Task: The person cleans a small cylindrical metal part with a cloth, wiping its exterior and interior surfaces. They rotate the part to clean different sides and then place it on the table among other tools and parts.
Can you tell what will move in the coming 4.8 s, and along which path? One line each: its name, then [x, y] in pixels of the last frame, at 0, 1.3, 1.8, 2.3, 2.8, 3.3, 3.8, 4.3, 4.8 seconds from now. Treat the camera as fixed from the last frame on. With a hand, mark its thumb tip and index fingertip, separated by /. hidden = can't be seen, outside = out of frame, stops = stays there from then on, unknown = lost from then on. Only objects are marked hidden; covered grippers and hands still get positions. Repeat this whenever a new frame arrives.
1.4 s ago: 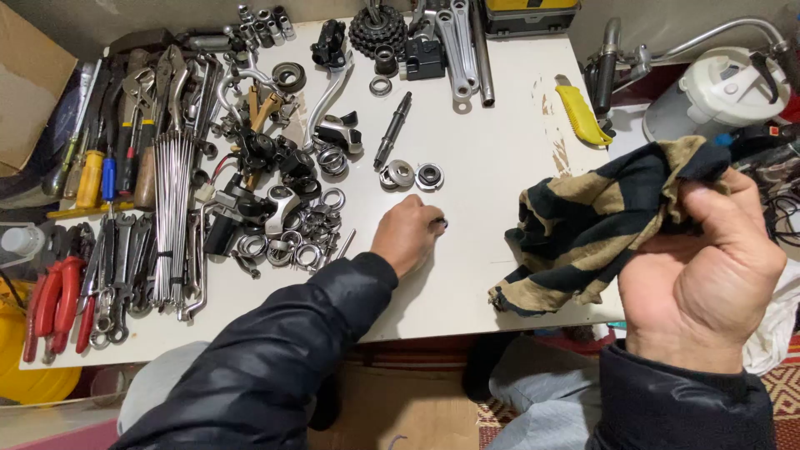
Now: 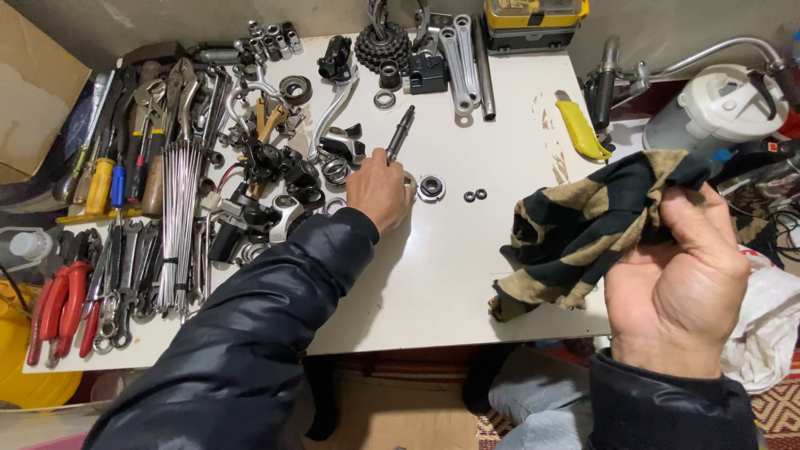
black and tan striped cloth: [594, 231] [405, 245] [389, 254] [387, 255] [387, 255] [390, 252] [392, 258] [402, 266] [401, 274]
silver cylindrical bearing cup: [406, 184] [398, 277] hidden hidden hidden hidden hidden hidden [392, 287]
left hand: [413, 183]/[392, 180] [414, 295]/[411, 289] [404, 298]/[408, 277] [400, 299]/[403, 280] [397, 289]/[400, 279] [382, 288]/[391, 281] [387, 292]/[398, 274] [396, 312]/[395, 307] [398, 310]/[404, 293]
right hand: [665, 189]/[683, 163] [397, 261]/[381, 239] [385, 268]/[368, 251] [390, 276]/[375, 260] [383, 278]/[373, 256] [383, 271]/[372, 253] [391, 269]/[390, 251] [403, 279]/[408, 263] [405, 278]/[414, 258]

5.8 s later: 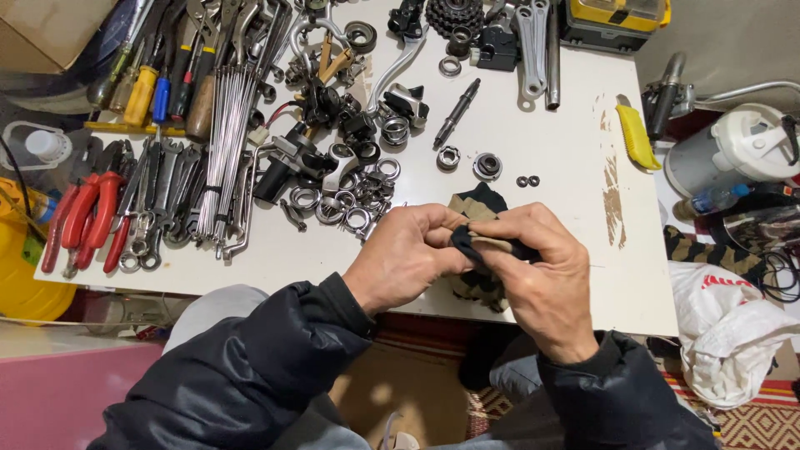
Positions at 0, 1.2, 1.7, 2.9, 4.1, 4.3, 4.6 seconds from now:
left hand: [467, 265]/[473, 236] [469, 259]/[478, 227] [469, 252]/[470, 238] [459, 238]/[462, 241] [474, 231]/[482, 227] [466, 234]/[473, 236] [475, 229]/[484, 226]
right hand: [476, 243]/[477, 223] [477, 225]/[495, 193] [474, 225]/[483, 200] [471, 221]/[466, 211] [499, 206]/[492, 207] [477, 218]/[476, 210] [503, 209]/[495, 207]

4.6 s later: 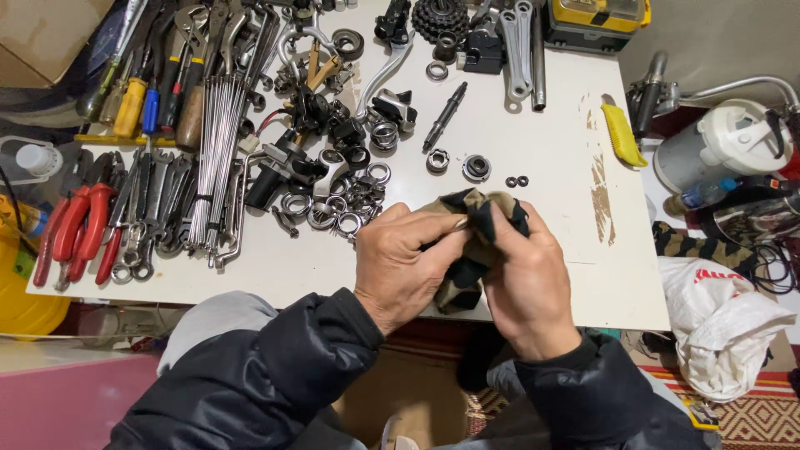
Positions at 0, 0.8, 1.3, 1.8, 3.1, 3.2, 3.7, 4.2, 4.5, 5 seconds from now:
black and tan striped cloth: [472, 238] [482, 234] [484, 234] [484, 225] [476, 214] [476, 217] [460, 208] [444, 206] [449, 206] [457, 205]
silver cylindrical bearing cup: [459, 222] hidden hidden hidden [457, 184] [453, 188] hidden hidden hidden [430, 186]
left hand: [463, 228]/[472, 225] [478, 236]/[480, 216] [469, 228]/[479, 229] [462, 216]/[479, 219] [469, 193]/[469, 178] [461, 184]/[458, 172] [443, 193]/[446, 197] [433, 197]/[439, 200] [442, 194]/[440, 205] [437, 182]/[441, 178]
right hand: [490, 208]/[483, 207] [502, 202]/[498, 196] [472, 216]/[476, 179] [478, 194]/[466, 183] [500, 160]/[485, 162] [521, 154]/[502, 149] [442, 198]/[446, 156] [438, 223]/[434, 186] [436, 196]/[438, 176] [467, 174]/[465, 152]

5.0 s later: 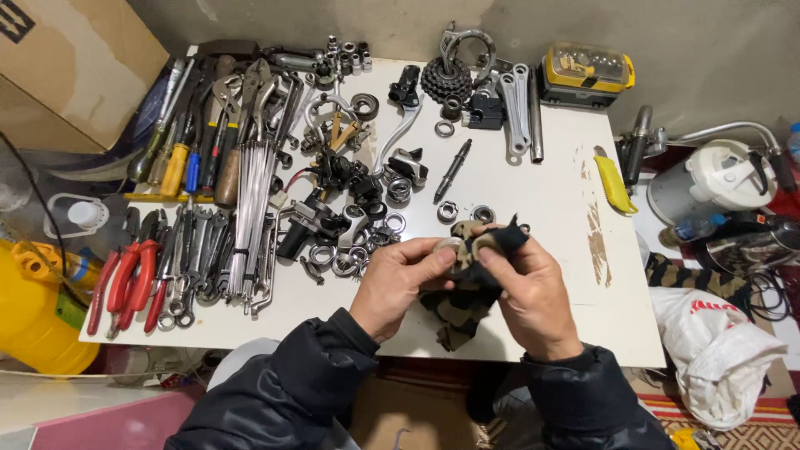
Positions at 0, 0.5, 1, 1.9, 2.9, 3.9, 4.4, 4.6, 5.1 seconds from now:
black and tan striped cloth: [472, 273] [475, 276] [481, 268] [454, 273] [471, 268] [474, 272] [450, 261] [459, 267] [452, 267]
left hand: [455, 250]/[457, 243] [463, 264]/[464, 260] [453, 257]/[454, 245] [445, 266]/[454, 264] [452, 255]/[452, 233] [456, 256]/[453, 239] [447, 266]/[448, 260] [450, 265]/[454, 248] [444, 267]/[451, 252]
right hand: [481, 248]/[478, 228] [475, 245]/[485, 231] [490, 238]/[498, 223] [456, 249]/[457, 245] [481, 230]/[478, 221] [489, 235]/[490, 223] [448, 260]/[446, 247] [467, 246]/[465, 240] [456, 250]/[456, 242]

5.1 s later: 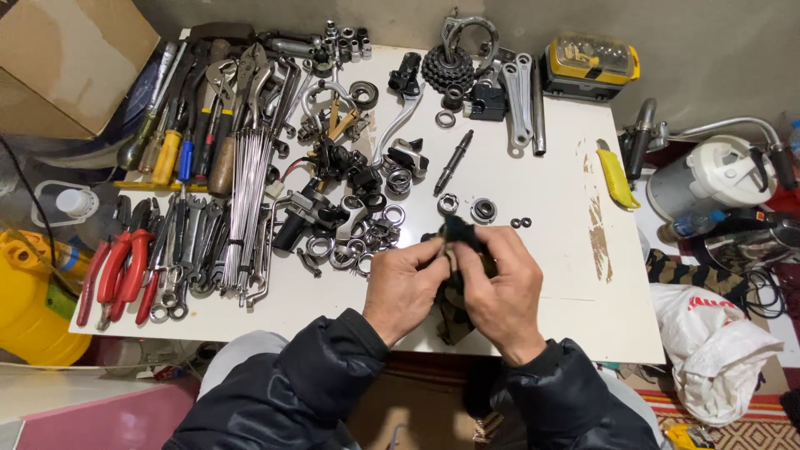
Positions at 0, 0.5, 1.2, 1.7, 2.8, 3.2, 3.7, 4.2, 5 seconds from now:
black and tan striped cloth: [455, 260] [456, 261] [473, 268] [472, 269] [463, 276] [480, 269] [508, 265] [482, 284] [493, 280]
silver cylindrical bearing cup: hidden hidden [455, 238] [454, 245] [459, 266] [467, 272] [470, 275] [465, 285] [479, 283]
left hand: [446, 260]/[453, 244] [451, 260]/[455, 243] [442, 234]/[446, 229] [447, 245]/[447, 240] [462, 269]/[468, 252] [470, 271]/[472, 258] [466, 278]/[465, 266] [468, 287]/[466, 270] [476, 280]/[479, 275]
right hand: [460, 242]/[459, 234] [466, 243]/[462, 237] [499, 229]/[498, 219] [482, 243]/[482, 230] [473, 264]/[469, 247] [478, 261]/[487, 239] [548, 227]/[555, 222] [484, 279]/[484, 269] [507, 258]/[506, 251]

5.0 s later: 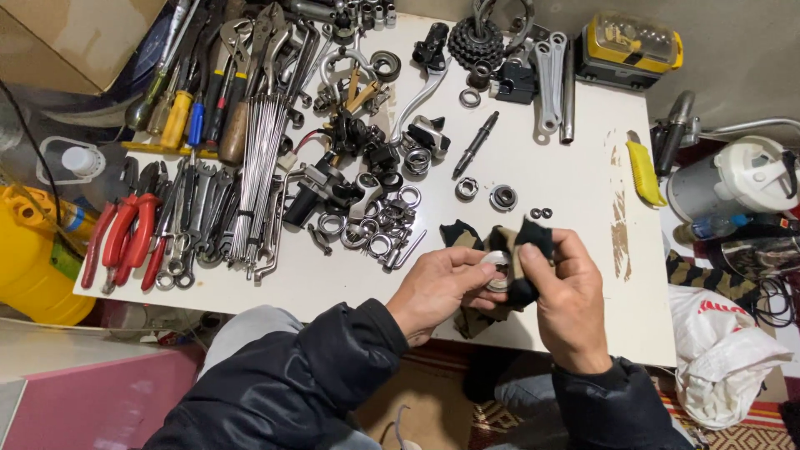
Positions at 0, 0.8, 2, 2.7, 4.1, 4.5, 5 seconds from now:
black and tan striped cloth: [512, 269] [494, 268] [527, 262] [520, 267] [507, 267] [493, 279] [483, 263]
silver cylindrical bearing cup: [496, 271] [493, 273] [506, 263] [499, 259] [487, 253] [480, 241] [454, 222]
left hand: [495, 268]/[497, 263] [500, 279]/[497, 277] [496, 259]/[499, 265] [495, 251]/[503, 252] [483, 243]/[492, 243] [469, 232]/[477, 230] [442, 215]/[456, 210]
right hand: [530, 247]/[530, 240] [509, 267]/[512, 251] [551, 230]/[552, 221] [526, 247]/[531, 239] [507, 257]/[513, 249] [503, 255]/[496, 234] [513, 107]/[522, 100]

